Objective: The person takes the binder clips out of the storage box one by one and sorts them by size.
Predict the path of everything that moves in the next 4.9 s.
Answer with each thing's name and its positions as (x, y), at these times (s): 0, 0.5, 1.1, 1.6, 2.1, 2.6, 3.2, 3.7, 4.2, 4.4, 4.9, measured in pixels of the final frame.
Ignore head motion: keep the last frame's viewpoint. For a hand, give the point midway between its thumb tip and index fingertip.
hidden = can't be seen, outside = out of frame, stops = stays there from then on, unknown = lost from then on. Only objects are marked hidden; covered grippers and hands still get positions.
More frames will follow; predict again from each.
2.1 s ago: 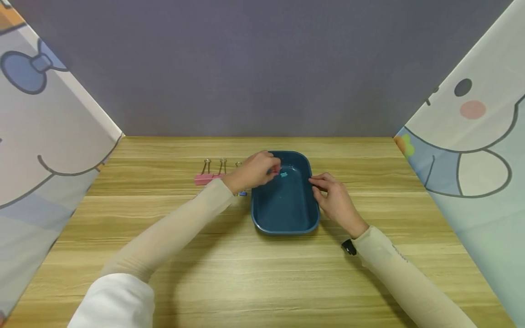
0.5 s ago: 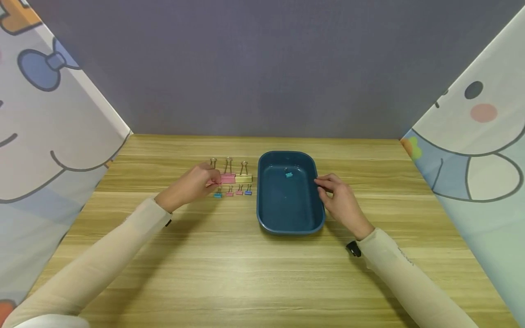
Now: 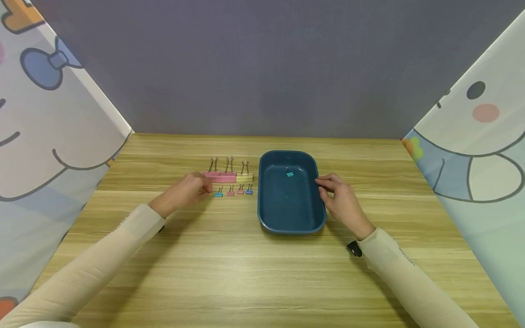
left hand: (204, 197) (203, 198) (211, 188) (232, 180) (256, 175) (274, 177) (287, 176) (290, 176) (289, 177) stops

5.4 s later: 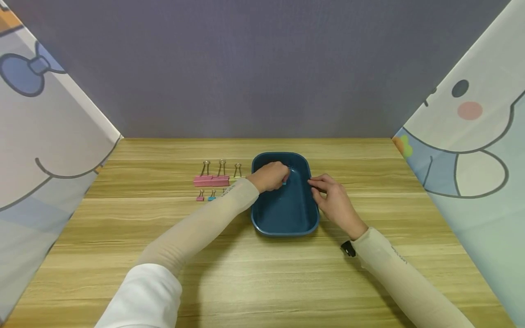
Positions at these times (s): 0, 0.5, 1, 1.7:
small turquoise binder clip: (284, 181) (283, 181) (266, 177) hidden
left hand: (282, 184) (280, 183) (265, 179) unknown

